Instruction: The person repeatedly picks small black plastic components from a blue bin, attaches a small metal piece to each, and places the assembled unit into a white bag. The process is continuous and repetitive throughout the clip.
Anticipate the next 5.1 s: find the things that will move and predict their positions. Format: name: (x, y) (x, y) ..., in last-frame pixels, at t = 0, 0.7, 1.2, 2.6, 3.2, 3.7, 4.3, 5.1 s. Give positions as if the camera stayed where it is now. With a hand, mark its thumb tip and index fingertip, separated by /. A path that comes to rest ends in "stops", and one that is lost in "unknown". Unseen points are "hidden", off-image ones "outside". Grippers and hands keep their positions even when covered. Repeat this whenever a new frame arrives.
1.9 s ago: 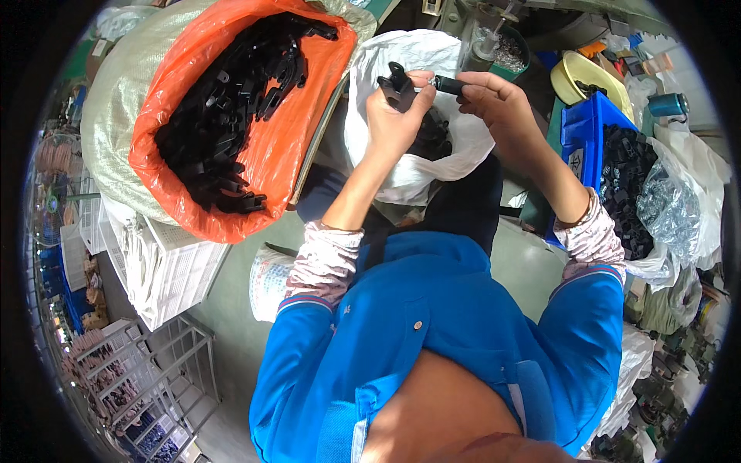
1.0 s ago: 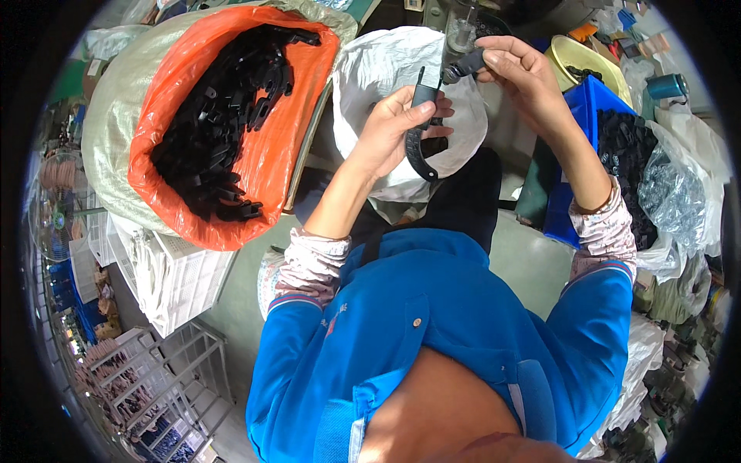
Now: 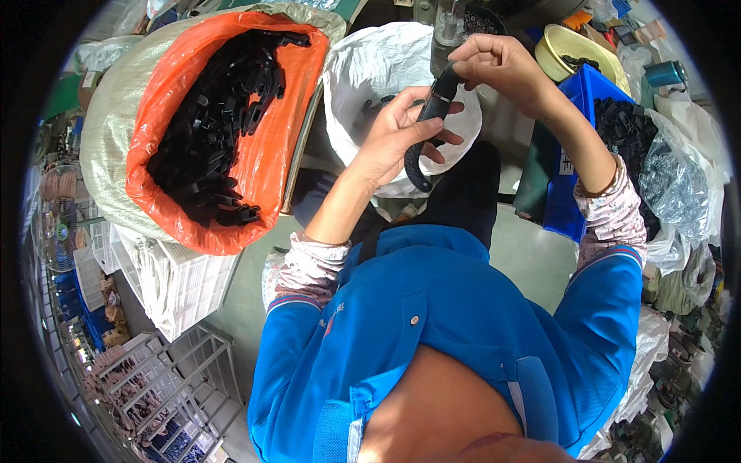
curved black plastic handle: (419, 137) (436, 107) (415, 120) (432, 76) (424, 49) (424, 14) (419, 20) (396, 70)
small black plastic button: (447, 81) (445, 94) (426, 97) hidden hidden hidden hidden hidden
black plastic hinge bracket: hidden hidden hidden (499, 45) (474, 36) (478, 7) (472, 16) hidden
left hand: (440, 122)/(444, 95) (444, 117)/(431, 113) (421, 114)/(409, 117) (449, 86)/(430, 84) (430, 61)/(410, 58) (437, 27)/(414, 15) (423, 32)/(408, 22) (390, 72)/(386, 51)
right hand: (456, 69)/(452, 65) (509, 64)/(499, 53) (561, 64)/(560, 61) (516, 53)/(503, 34) (471, 42)/(465, 25) (475, 14)/(470, 2) (478, 14)/(474, 10) (483, 22)/(484, 18)

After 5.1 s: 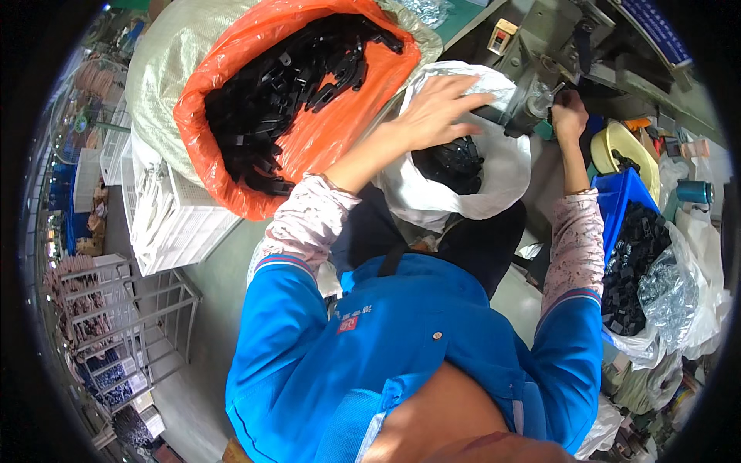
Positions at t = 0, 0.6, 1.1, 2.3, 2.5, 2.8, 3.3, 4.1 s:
curved black plastic handle: hidden (335, 75) (445, 130) (576, 253) (580, 275) (578, 252) (569, 219) (551, 183)
small black plastic button: hidden hidden hidden (607, 305) (593, 296) (590, 266) (588, 239) (574, 204)
small metal spring: hidden hidden hidden hidden hidden hidden (613, 266) (584, 201)
left hand: (477, 113)/(483, 93) (335, 96)/(338, 83) (441, 130)/(456, 119) (590, 276)/(599, 260) (582, 306)/(596, 287) (587, 284)/(591, 270) (582, 247)/(582, 240) (566, 212)/(571, 194)
right hand: (561, 97)/(563, 94) (579, 94)/(578, 86) (538, 116)/(542, 106) (608, 315)/(614, 308) (598, 312)/(599, 303) (615, 280)/(618, 278) (611, 276)/(616, 270) (588, 210)/(588, 205)

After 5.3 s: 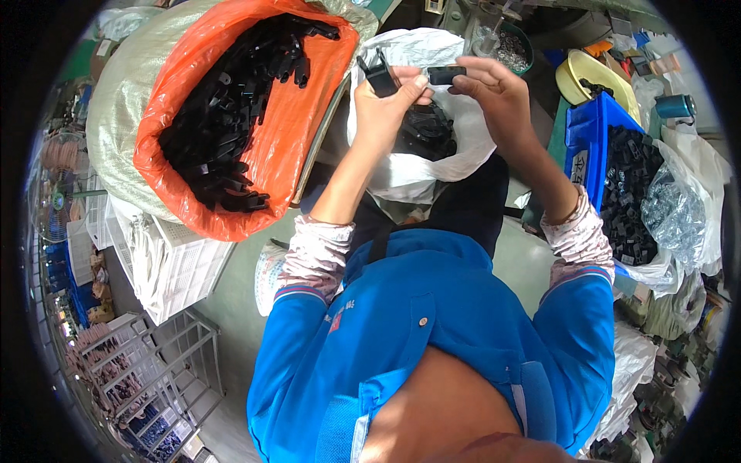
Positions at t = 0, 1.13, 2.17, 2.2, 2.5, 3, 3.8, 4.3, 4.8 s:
curved black plastic handle: (381, 79) (458, 95) (425, 113) (430, 111) (467, 85) (462, 82) (471, 28) (459, 26) (456, 27)
small black plastic button: (446, 75) (475, 72) hidden hidden hidden hidden hidden hidden hidden
black plastic hinge bracket: hidden hidden (589, 63) (592, 60) (537, 63) (513, 63) (515, 27) (506, 32) (509, 36)
left hand: (422, 80)/(418, 69) (465, 91)/(459, 73) (428, 107)/(415, 114) (431, 104)/(418, 110) (466, 99)/(450, 99) (468, 97)/(449, 92) (472, 43)/(449, 35) (468, 36)/(447, 27) (465, 41)/(451, 32)
right hand: (461, 80)/(458, 64) (483, 75)/(476, 71) (583, 68)/(587, 63) (586, 63)/(589, 59) (538, 72)/(529, 51) (517, 74)/(511, 51) (509, 36)/(507, 18) (504, 35)/(498, 25) (496, 47)/(495, 33)

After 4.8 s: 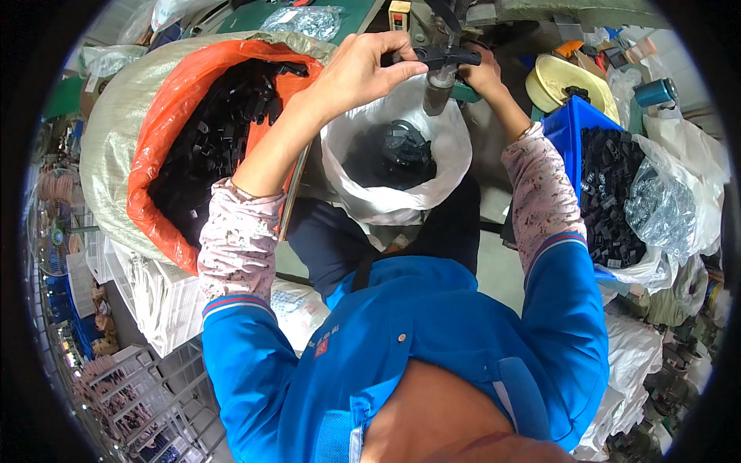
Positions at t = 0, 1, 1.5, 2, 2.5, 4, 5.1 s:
curved black plastic handle: hidden hidden (255, 129) (354, 132) (443, 159) (490, 153) (327, 119)
small black plastic button: hidden hidden hidden hidden (602, 148) (514, 162) (376, 109)
left hand: (418, 70)/(404, 62) (284, 113)/(276, 100) (250, 142)/(249, 121) (349, 143)/(348, 130) (472, 152)/(470, 148) (512, 176)/(511, 156) (352, 117)/(352, 111)
right hand: (461, 64)/(459, 49) (477, 44)/(479, 40) (441, 46)/(440, 37) (587, 120)/(587, 115) (596, 152)/(602, 139) (536, 177)/(520, 154) (388, 112)/(382, 107)

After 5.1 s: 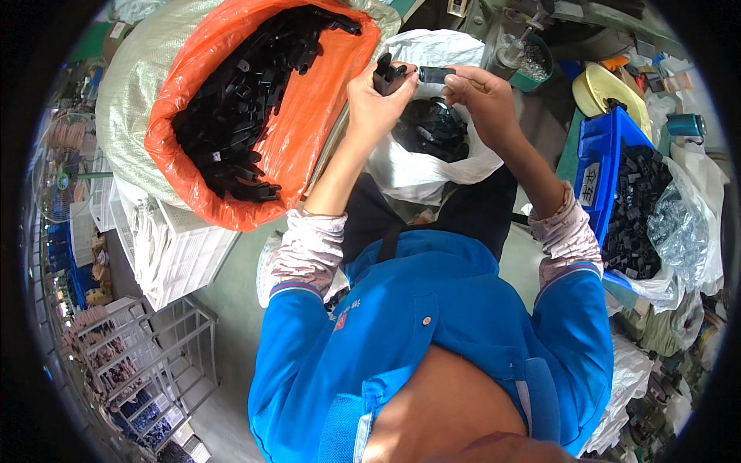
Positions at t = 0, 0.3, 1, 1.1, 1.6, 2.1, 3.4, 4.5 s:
curved black plastic handle: (386, 75) (386, 69) (396, 134) (398, 133) (412, 137) (465, 110) (461, 129) (475, 92)
small black plastic button: (437, 75) (442, 77) (446, 83) (447, 85) (442, 99) (484, 96) (473, 113) hidden
small metal spring: (417, 74) (426, 75) (430, 94) (432, 96) hidden hidden hidden hidden
black plastic hinge bracket: hidden hidden hidden hidden hidden hidden (618, 85) (523, 82)
left hand: (412, 78)/(412, 72) (420, 74)/(416, 69) (418, 112)/(428, 99) (421, 115)/(431, 101) (436, 110)/(439, 100) (474, 117)/(463, 107) (460, 125)/(447, 133) (482, 104)/(465, 100)
right hand: (450, 81)/(442, 75) (456, 78)/(444, 73) (464, 77)/(455, 73) (464, 79)/(456, 73) (456, 95)/(448, 88) (501, 118)/(488, 100) (624, 81)/(619, 79) (521, 94)/(515, 74)

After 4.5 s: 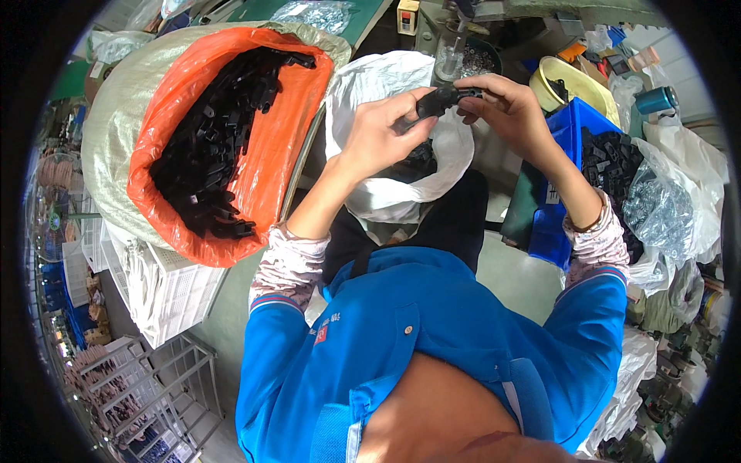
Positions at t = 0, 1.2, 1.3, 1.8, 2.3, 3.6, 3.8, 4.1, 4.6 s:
curved black plastic handle: (419, 111) (422, 51) (421, 51) (422, 49) hidden hidden hidden hidden hidden
black plastic hinge bracket: (465, 93) (468, 53) (470, 54) (465, 50) hidden hidden hidden hidden hidden
curved black plastic handle: hidden hidden hidden hidden hidden (426, 130) (463, 183) (466, 178) (521, 165)
small black plastic button: hidden hidden hidden hidden hidden hidden hidden (587, 158) (574, 177)
left hand: (428, 122)/(410, 121) (431, 62)/(412, 54) (429, 62)/(412, 54) (435, 60)/(417, 50) (324, 92)/(316, 70) (375, 164)/(388, 151) (444, 212)/(456, 176) (486, 193)/(484, 181) (545, 185)/(540, 165)
right hand: (464, 105)/(457, 87) (484, 37)/(470, 41) (480, 45)/(476, 41) (475, 63)/(480, 46) (486, 58)/(481, 49) (465, 140)/(474, 114) (487, 193)/(490, 163) (582, 167)/(588, 143) (585, 194)/(587, 181)

